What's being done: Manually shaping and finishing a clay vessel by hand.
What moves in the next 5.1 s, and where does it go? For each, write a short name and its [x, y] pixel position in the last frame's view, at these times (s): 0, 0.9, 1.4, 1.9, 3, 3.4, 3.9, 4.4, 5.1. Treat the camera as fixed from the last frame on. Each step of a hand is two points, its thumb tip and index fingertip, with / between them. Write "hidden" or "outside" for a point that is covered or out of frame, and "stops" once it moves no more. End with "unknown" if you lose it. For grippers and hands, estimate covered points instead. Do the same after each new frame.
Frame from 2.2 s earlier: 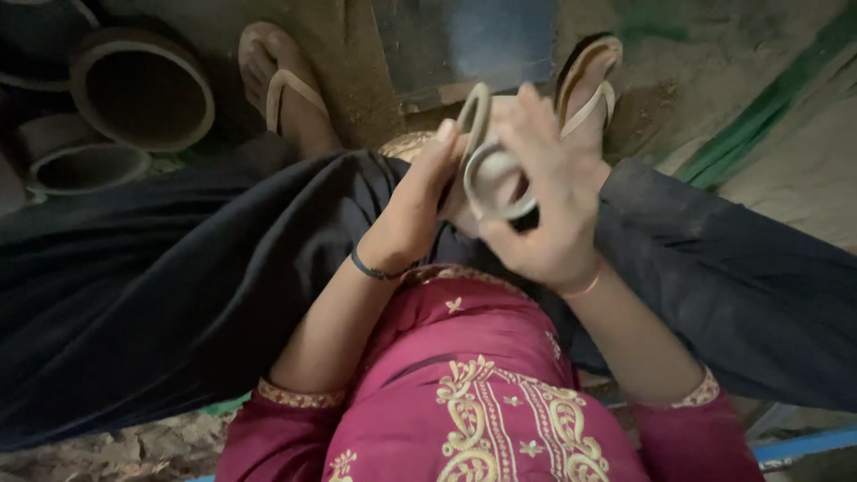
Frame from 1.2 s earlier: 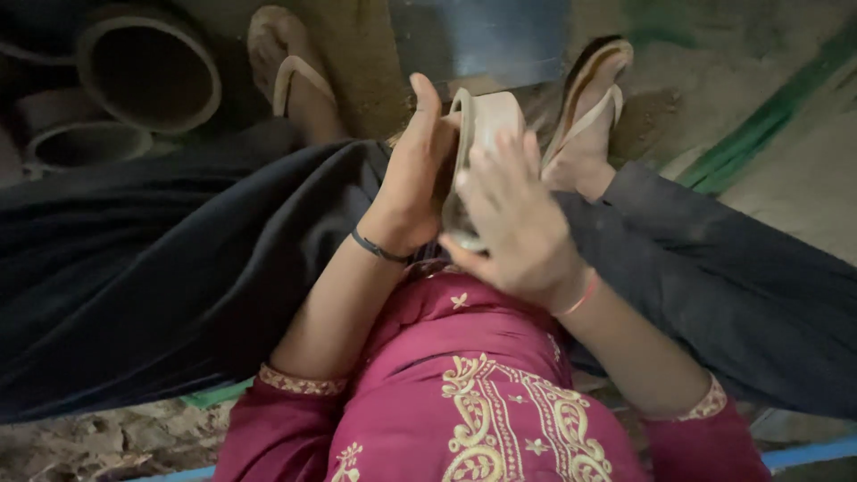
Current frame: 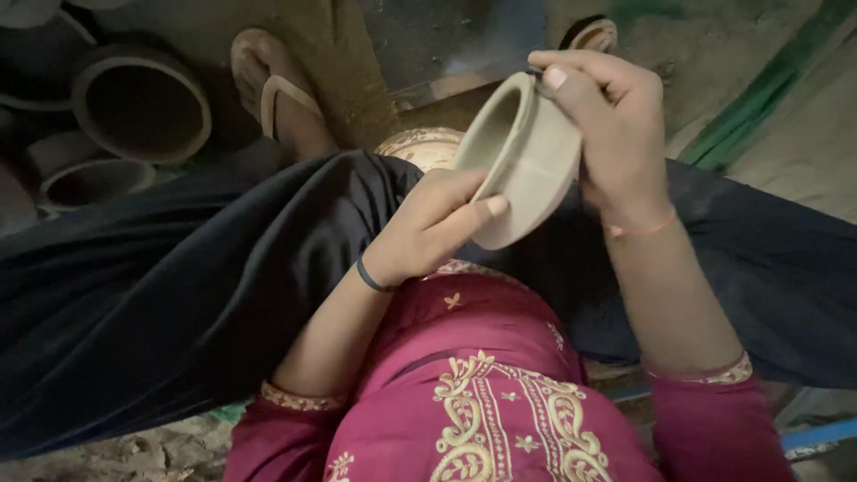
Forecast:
small pale clay pot: [520, 158] [463, 143] [503, 165] [475, 134] [495, 152] [490, 147] [493, 176] [505, 182] [477, 155]
metal ring scraper: [538, 74] [496, 157] [510, 79] [486, 188] [541, 117] [499, 173] [522, 136] [544, 116] [516, 171]
left hand: [503, 210]/[497, 217] [426, 165]/[495, 133] [437, 204]/[504, 181] [395, 145]/[501, 143] [503, 181]/[508, 187] [447, 154]/[468, 176] [470, 149]/[491, 168] [490, 158]/[503, 189] [466, 159]/[516, 156]
right hand: [558, 80]/[525, 79] [464, 182]/[491, 106] [517, 98]/[508, 80] [464, 210]/[489, 140] [529, 127]/[536, 76] [471, 195]/[496, 132] [507, 161]/[529, 104] [533, 112]/[534, 81] [494, 182]/[513, 122]

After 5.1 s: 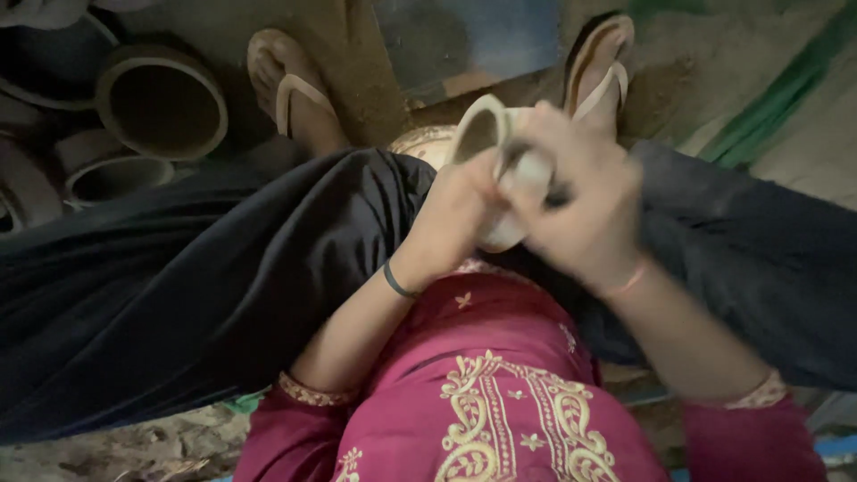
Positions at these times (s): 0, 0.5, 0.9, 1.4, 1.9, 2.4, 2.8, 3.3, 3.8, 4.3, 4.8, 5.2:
small pale clay pot: [490, 158] [544, 167] [488, 140] [546, 175] [537, 173] [452, 32] [454, 16] [452, 9] [454, 11] [456, 14] [438, 7] [436, 16]
metal ring scraper: [529, 174] [592, 84] [474, 235] [625, 89] [594, 66] outside outside outside outside outside outside outside
left hand: [479, 162]/[529, 159] [529, 221]/[508, 224] [431, 102]/[506, 112] [530, 227]/[540, 206] [524, 239]/[530, 221] [490, 80]/[487, 75] [482, 62]/[480, 64] [488, 51]/[484, 56] [500, 42]/[496, 30] [488, 54]/[486, 60] [466, 86]/[452, 34] [501, 10]/outside
right hand: [506, 185]/[526, 125] [585, 91]/[555, 88] [464, 243]/[471, 193] [629, 94]/[597, 72] [613, 72]/[560, 65] outside outside outside [418, 56]/[407, 52] [506, 17]/outside [575, 7]/outside outside

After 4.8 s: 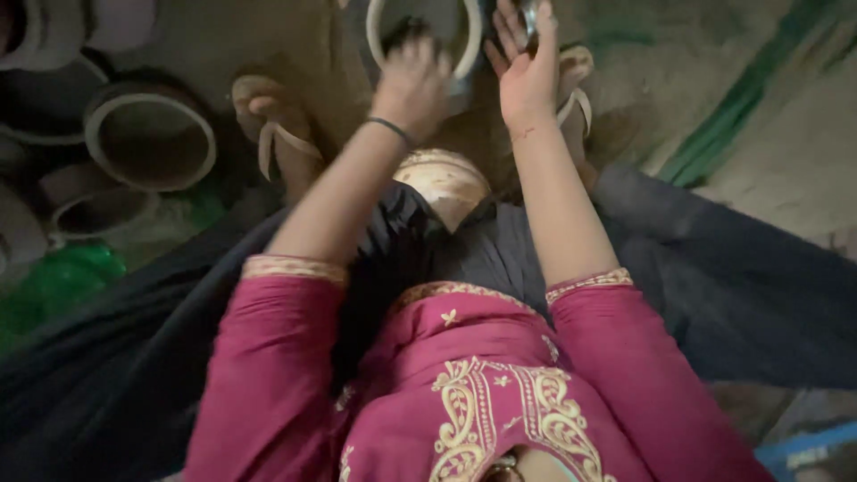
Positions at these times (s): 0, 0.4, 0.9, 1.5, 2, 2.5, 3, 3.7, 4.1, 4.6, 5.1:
small pale clay pot: [423, 27] [421, 35] [431, 54] [439, 41] [442, 47] [446, 22] [445, 57] [447, 56] [438, 65] [422, 39] [433, 28]
metal ring scraper: [528, 19] outside outside outside [496, 12] [543, 36] [505, 31] [510, 32] [445, 3] [481, 24] [515, 83]
left hand: [452, 101]/[436, 52] [482, 29]/outside [471, 76]/[469, 57] [463, 68]/[470, 51] [480, 87]/[482, 74] [465, 85]/[470, 49] [484, 89]/[480, 82] [472, 104]/[480, 68] [425, 24]/outside [389, 53]/[374, 37] [397, 46]/[357, 60]
right hand: [551, 27]/outside outside outside [377, 118]/[366, 111] [489, 28]/outside [552, 31]/[542, 12] [513, 27]/[508, 10] [493, 57]/[501, 3] [431, 8]/outside [462, 45]/outside [539, 74]/[521, 79]

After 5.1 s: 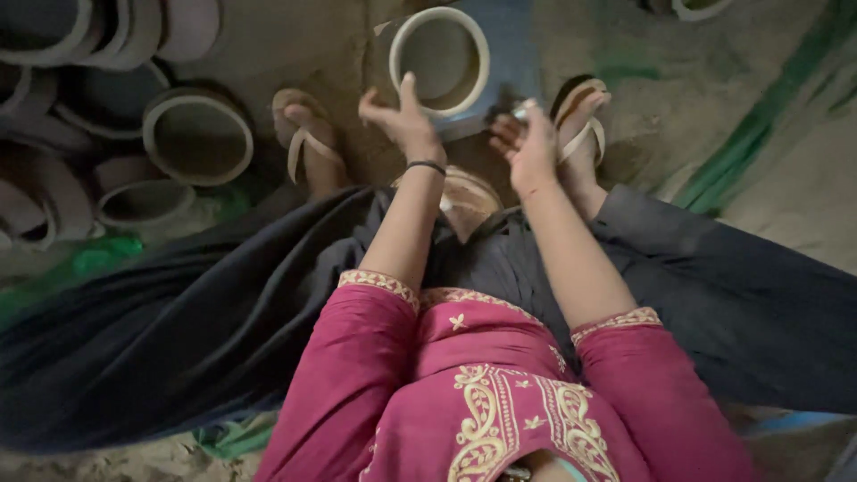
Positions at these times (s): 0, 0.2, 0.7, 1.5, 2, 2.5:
small pale clay pot: [439, 62] [427, 68] [462, 66] [502, 145] [412, 126] [116, 206]
metal ring scraper: [513, 111] [534, 95] [582, 15] [517, 87] [422, 60] hidden
left hand: [407, 76]/[372, 88] [438, 25]/[433, 28] [417, 62]/[433, 70] [448, 75]/[447, 134] [305, 99]/[354, 122] [96, 168]/[80, 178]
right hand: [534, 103]/[519, 108] [549, 81]/[530, 91] [618, 17]/outside [507, 124]/[491, 58] [424, 103]/[408, 56] [285, 197]/[272, 164]

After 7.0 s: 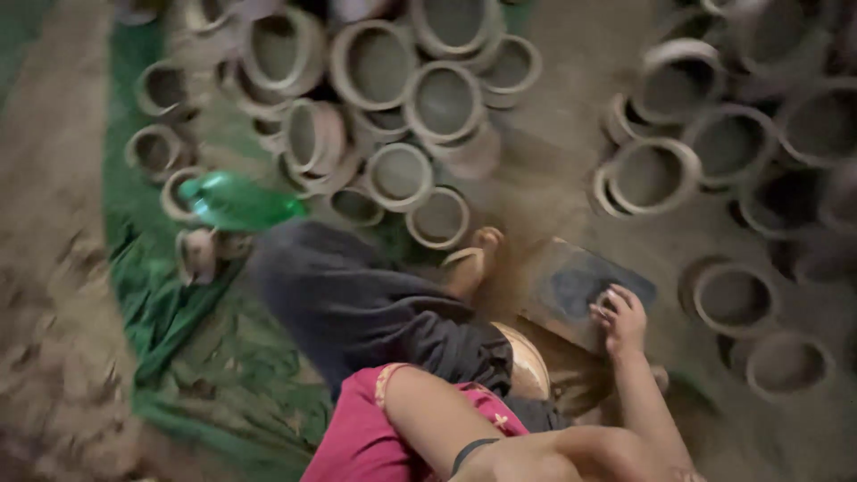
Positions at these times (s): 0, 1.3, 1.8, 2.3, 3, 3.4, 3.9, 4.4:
metal ring scraper: [607, 301] [450, 141] [667, 244] [682, 339] [717, 336] [751, 334] [707, 417] [700, 456]
pinkish-brown clay pot: [728, 295] [728, 295] [728, 295] [728, 295] [667, 306] [644, 332] [646, 343] [632, 372]
right hand: [611, 295]/[612, 288] [440, 134]/[442, 144] [656, 236]/[658, 242] [667, 328]/[703, 326] [721, 322]/[718, 323] [767, 340]/[746, 332] [681, 421]/[726, 381] [672, 458]/[715, 422]

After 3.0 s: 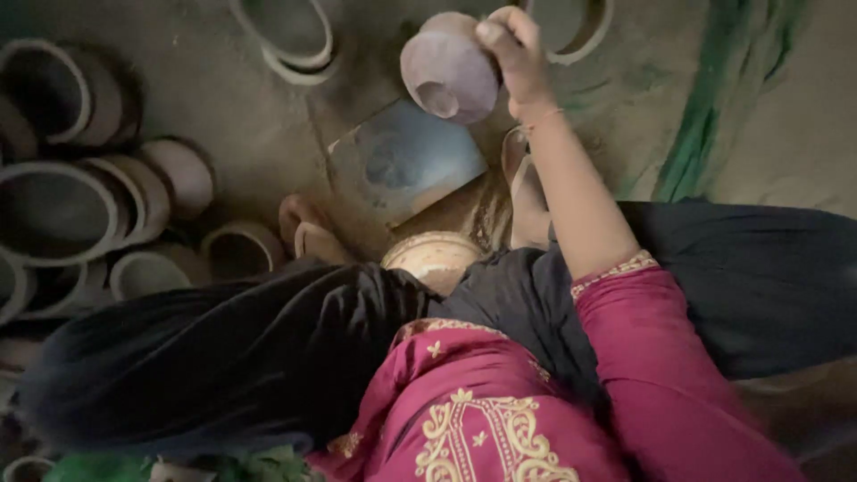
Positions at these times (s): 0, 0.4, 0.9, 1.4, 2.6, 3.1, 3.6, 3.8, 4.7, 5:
metal ring scraper: [487, 63] [471, 56] [459, 260] [491, 300] [464, 287] [497, 324] [456, 204] [428, 176] [482, 278] [476, 255]
pinkish-brown clay pot: [450, 70] [433, 146] [401, 201] [410, 253] [388, 237] [403, 293] [442, 274] [462, 266] [402, 272] [408, 277]
left hand: [289, 174]/[300, 117] [310, 144]/[294, 87] [317, 223]/[388, 177] [435, 354]/[455, 312] [310, 266]/[381, 212] [430, 398]/[474, 341] [475, 374]/[499, 335] [458, 345]/[482, 319] [435, 363]/[462, 348] [475, 369]/[496, 337]
right hand: [482, 38]/[487, 37] [484, 47]/[468, 58] [448, 289]/[435, 205] [481, 322]/[467, 258] [480, 331]/[438, 239] [540, 366]/[473, 279] [500, 182]/[422, 176] [455, 140]/[395, 178] [515, 322]/[465, 236] [514, 288]/[445, 200]

